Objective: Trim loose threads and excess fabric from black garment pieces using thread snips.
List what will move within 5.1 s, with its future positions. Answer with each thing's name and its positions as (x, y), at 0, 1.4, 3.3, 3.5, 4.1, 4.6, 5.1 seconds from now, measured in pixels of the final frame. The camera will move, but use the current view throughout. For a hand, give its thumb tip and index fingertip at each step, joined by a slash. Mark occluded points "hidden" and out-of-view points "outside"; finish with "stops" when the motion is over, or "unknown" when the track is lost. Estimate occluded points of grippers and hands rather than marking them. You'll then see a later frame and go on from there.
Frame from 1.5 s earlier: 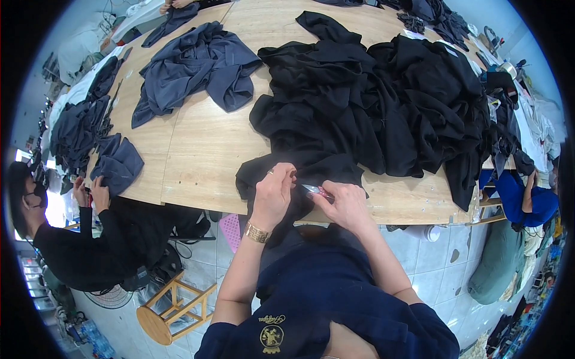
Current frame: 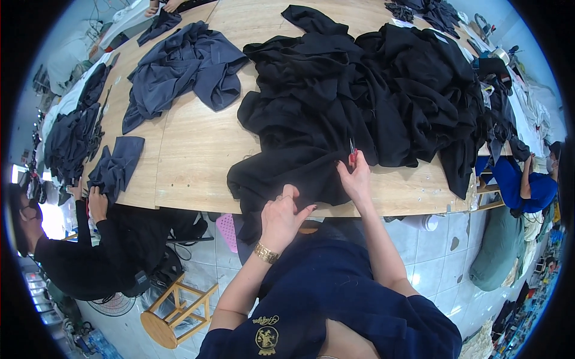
red-handled thread snips: (353, 154) (436, 135) (277, 200) (292, 196) (300, 184) (271, 189) (269, 192)
black garment piece: (292, 180) (270, 179) (268, 187) (278, 185) (280, 187) (283, 195) (282, 195)
left hand: (311, 209)/(297, 198) (166, 172)/(175, 175) (191, 242)/(180, 239) (240, 193)/(223, 180) (217, 175)/(228, 185) (226, 174)/(240, 178) (228, 172)/(239, 182)
right hand: (339, 162)/(351, 162) (403, 130)/(415, 140) (274, 212)/(281, 200) (284, 207)/(296, 200) (285, 197)/(298, 192) (269, 197)/(285, 191) (273, 198)/(286, 191)

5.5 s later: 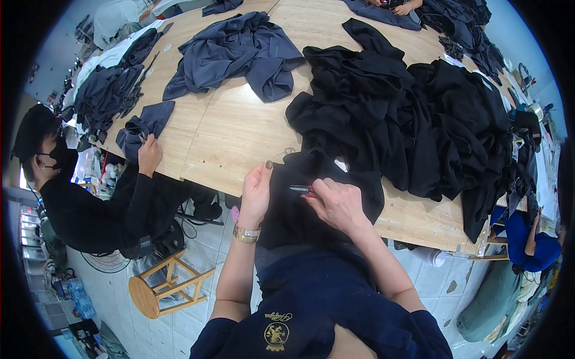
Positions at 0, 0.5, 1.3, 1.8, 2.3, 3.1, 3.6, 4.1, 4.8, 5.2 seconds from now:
red-handled thread snips: (304, 190) (327, 180) (308, 171) (312, 175) (311, 176) (318, 170) (313, 192) (318, 195) (307, 205) (333, 183)
black garment piece: (314, 197) (303, 194) (304, 191) (308, 191) (310, 192) (306, 191) (318, 196) stops
left hand: (269, 162)/(275, 176) (249, 159)/(251, 165) (281, 177)/(278, 173) (275, 171)/(273, 170) (271, 168)/(268, 164) (262, 200)/(248, 193) (263, 186)/(282, 182) (283, 196)/(286, 184) (285, 194)/(292, 190) (282, 218)/(275, 222)
right hand: (307, 197)/(321, 194) (322, 188)/(336, 188) (299, 184)/(312, 175) (306, 185)/(317, 181) (307, 186)/(316, 182) (308, 181)/(319, 177) (294, 207)/(308, 199) (306, 206)/(323, 202) (303, 214)/(322, 208) (325, 192)/(340, 190)

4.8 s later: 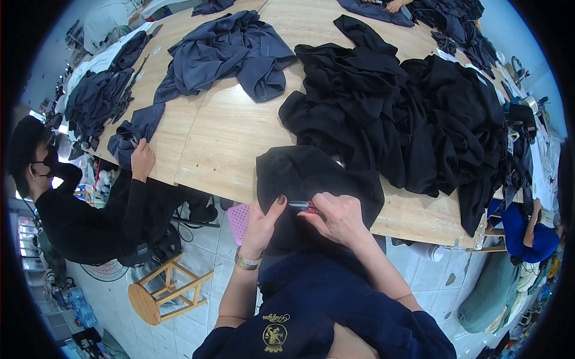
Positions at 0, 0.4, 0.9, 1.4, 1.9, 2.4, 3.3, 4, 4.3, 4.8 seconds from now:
red-handled thread snips: (304, 206) (330, 183) (359, 175) (383, 214) (401, 202) (366, 198) (327, 195) (315, 200) (321, 192) (317, 202)
black garment piece: (314, 196) (314, 198) (314, 196) (308, 201) (320, 207) (311, 209) (313, 210) stops
left hand: (281, 196)/(288, 192) (279, 221)/(272, 224) (267, 173)/(262, 175) (240, 221)/(236, 214) (294, 231)/(293, 178) (300, 221)/(288, 221) (297, 195)/(274, 176) (301, 201)/(277, 175) (297, 200)/(275, 175) (301, 203)/(273, 171)
right hand: (300, 216)/(320, 209) (322, 192)/(337, 190) (361, 182)/(367, 178) (386, 219)/(390, 214) (384, 207)/(403, 211) (355, 199)/(371, 203) (318, 203)/(334, 203) (309, 207)/(327, 204) (314, 200)/(329, 201) (310, 211)/(328, 205)

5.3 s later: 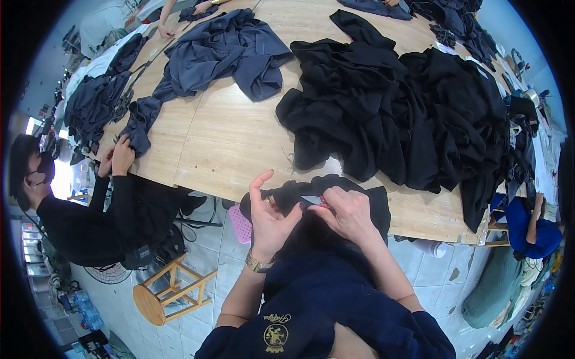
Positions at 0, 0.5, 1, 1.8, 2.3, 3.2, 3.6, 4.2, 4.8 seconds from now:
red-handled thread snips: (316, 201) (315, 201) (324, 197) (323, 199) (317, 203) (385, 173) (386, 179) (375, 183) (385, 178)
black garment piece: (314, 211) (314, 211) (314, 210) (314, 210) (314, 211) (312, 216) (190, 57) (188, 71) (188, 71)
left hand: (300, 204)/(271, 171) (303, 206)/(274, 170) (303, 206)/(276, 171) (303, 207)/(280, 175) (301, 208)/(279, 176) (293, 220)/(298, 197) (188, 36)/(150, 38) (345, 130)/(343, 139) (311, 123)/(315, 130)
right hand: (310, 210)/(329, 204) (312, 209)/(332, 203) (319, 205)/(338, 199) (316, 210)/(334, 203) (314, 214)/(332, 206) (377, 177)/(386, 186) (380, 183)/(386, 191) (367, 188)/(373, 194) (381, 179)/(380, 190)

